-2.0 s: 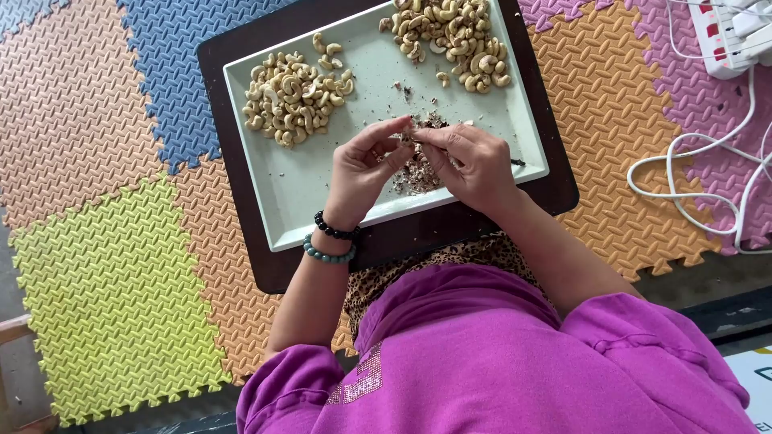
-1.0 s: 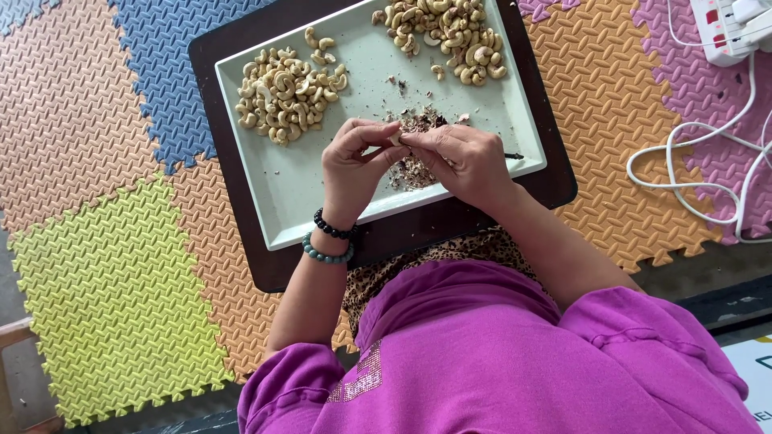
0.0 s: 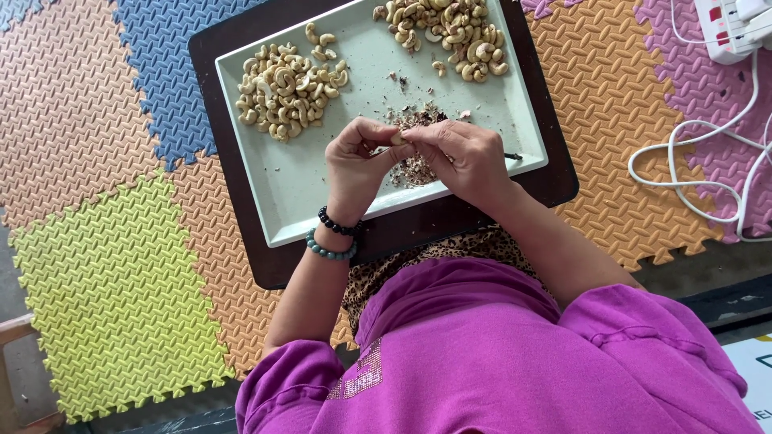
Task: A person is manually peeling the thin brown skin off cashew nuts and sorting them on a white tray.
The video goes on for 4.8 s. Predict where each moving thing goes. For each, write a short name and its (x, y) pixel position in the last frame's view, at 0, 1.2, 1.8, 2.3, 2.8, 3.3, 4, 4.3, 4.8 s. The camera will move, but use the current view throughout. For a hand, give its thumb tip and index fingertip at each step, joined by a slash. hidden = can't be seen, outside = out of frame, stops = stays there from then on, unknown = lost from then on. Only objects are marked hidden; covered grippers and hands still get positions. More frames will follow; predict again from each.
cashew nut: (397, 139) (402, 137) (406, 140) (409, 138) (409, 137) (399, 128) (406, 136) (406, 136) (411, 132)
left hand: (411, 146)/(395, 130) (407, 149)/(398, 121) (411, 155)/(401, 129) (411, 149)/(404, 133) (414, 151)/(405, 127) (389, 132)/(392, 118) (409, 150)/(402, 120) (406, 147)/(401, 126) (410, 143)/(406, 121)
right hand: (416, 140)/(405, 136) (414, 145)/(410, 135) (413, 143)/(407, 123) (424, 136)/(413, 120) (425, 130)/(418, 122) (418, 135)/(407, 128) (415, 138)/(410, 126) (416, 137)/(409, 128) (423, 132)/(416, 123)

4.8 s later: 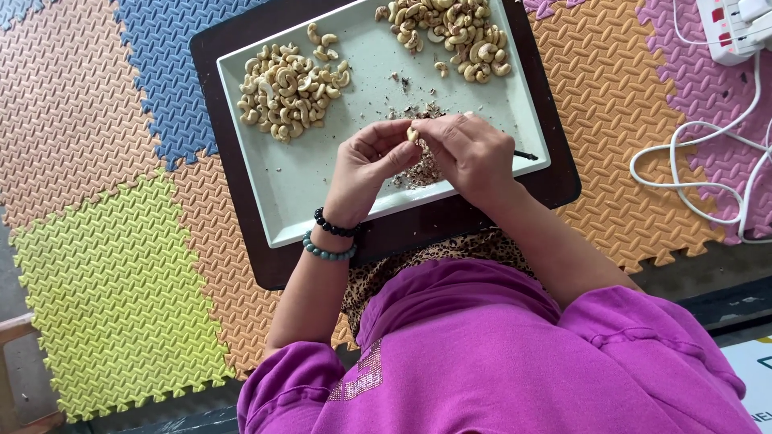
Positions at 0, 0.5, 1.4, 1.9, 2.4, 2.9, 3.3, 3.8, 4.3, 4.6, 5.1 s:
left hand: (411, 145)/(407, 123) (409, 146)/(403, 119) (410, 145)/(404, 122) (394, 136)/(400, 120) (395, 132)/(405, 120) (398, 132)/(404, 121) (395, 133)/(402, 121) (397, 134)/(403, 122) stops

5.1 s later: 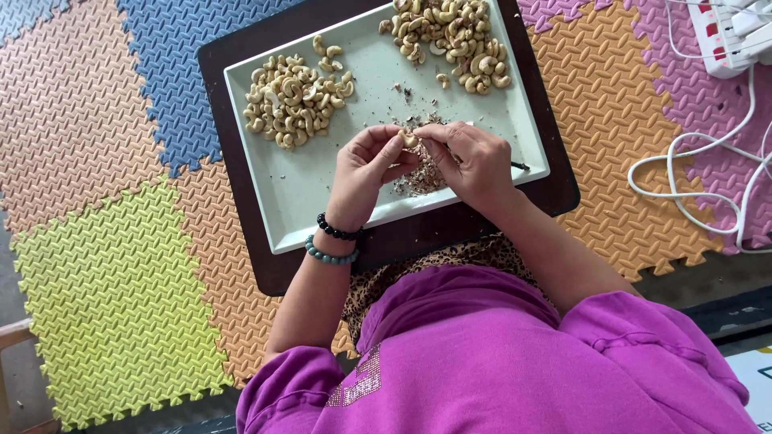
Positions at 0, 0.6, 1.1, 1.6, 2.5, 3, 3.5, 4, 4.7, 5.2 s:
cashew nut: (409, 140) (348, 109) hidden hidden hidden hidden hidden hidden hidden hidden
cashew nut: (443, 81) (443, 81) (447, 79) (417, 123) stops
left hand: (396, 139)/(400, 133) (340, 108)/(338, 99) (438, 79)/(447, 68) (408, 137)/(405, 117) (411, 141)/(406, 125) stops
right hand: (425, 141)/(420, 136) (426, 141)/(421, 137) (408, 171)/(402, 161) (430, 129)/(422, 110) (422, 134)/(415, 119) (428, 133)/(415, 116) (425, 131)/(414, 123) stops

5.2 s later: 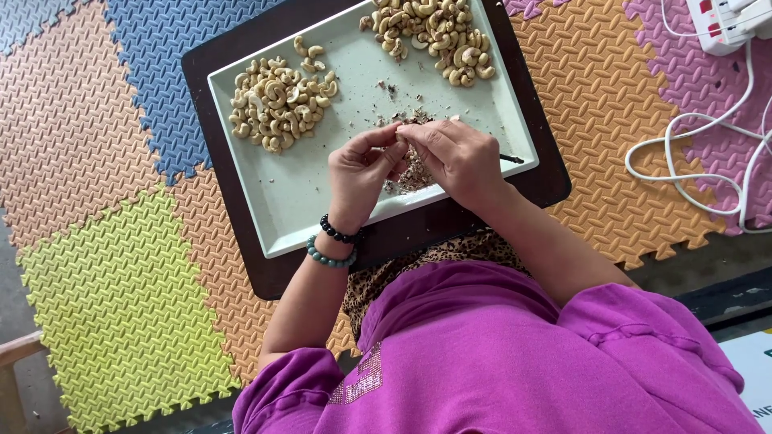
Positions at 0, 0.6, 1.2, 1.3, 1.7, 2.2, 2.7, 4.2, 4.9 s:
left hand: (403, 147)/(396, 127) (396, 141)/(394, 122) (389, 132)/(396, 124) (391, 134)/(399, 129) (392, 136)/(393, 118) (396, 146)/(395, 130) stops

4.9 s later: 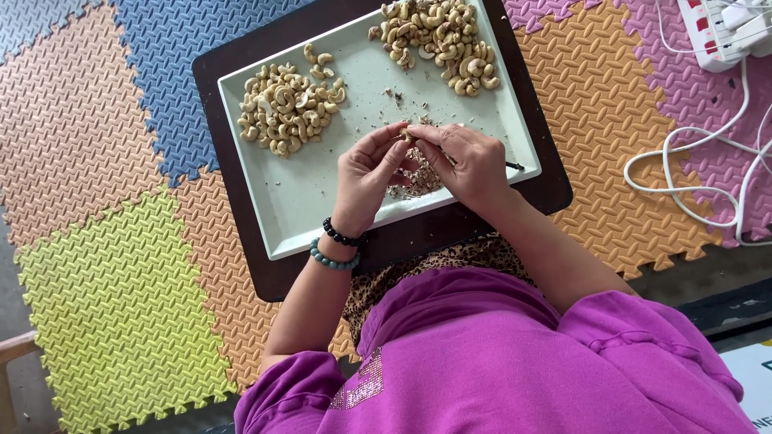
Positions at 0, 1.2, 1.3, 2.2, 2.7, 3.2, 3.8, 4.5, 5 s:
cashew nut: (405, 134) (406, 134) (406, 133) (409, 133) (402, 132) (398, 133) (330, 108) hidden hidden
cashew nut: hidden hidden hidden hidden hidden hidden hidden (399, 66) (394, 130)
left hand: (402, 144)/(401, 126) (400, 142)/(401, 123) (400, 141)/(400, 122) (404, 144)/(403, 123) (403, 144)/(397, 119) (389, 132)/(402, 127) (328, 107)/(325, 103) (402, 69)/(400, 56) (394, 141)/(390, 126)
right hand: (419, 142)/(414, 134) (418, 142)/(413, 132) (418, 140)/(413, 132) (420, 134)/(416, 129) (416, 142)/(411, 133) (424, 134)/(416, 123) (417, 140)/(411, 134) (429, 134)/(421, 116) (418, 141)/(410, 123)

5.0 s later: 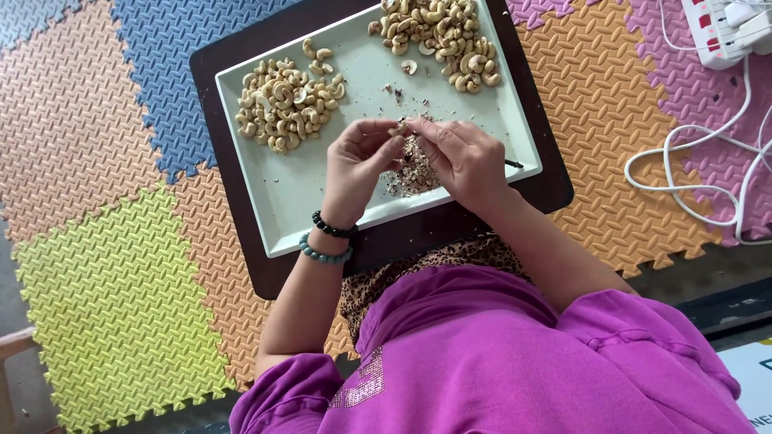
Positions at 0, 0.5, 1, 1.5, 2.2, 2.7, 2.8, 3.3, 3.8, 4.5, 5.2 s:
cashew nut: (398, 129) (402, 133) (400, 134) (402, 134) (406, 143) (409, 144) (408, 144) (407, 144) (406, 141) stops
left hand: (398, 139)/(393, 124) (402, 147)/(397, 123) (403, 149)/(397, 122) (403, 145)/(398, 121) (406, 153)/(399, 131) (406, 154)/(402, 133) (404, 154)/(401, 132) (405, 154)/(402, 130) (407, 156)/(402, 130) (402, 149)/(396, 126) (404, 149)/(397, 130)
right hand: (422, 140)/(413, 122) (417, 142)/(410, 134) (414, 142)/(408, 135) (418, 138)/(412, 131) (418, 145)/(413, 137) (419, 145)/(413, 139) (419, 145)/(414, 137) (420, 145)/(415, 141) (423, 145)/(417, 139) (419, 146)/(412, 142) (419, 146)/(410, 141)

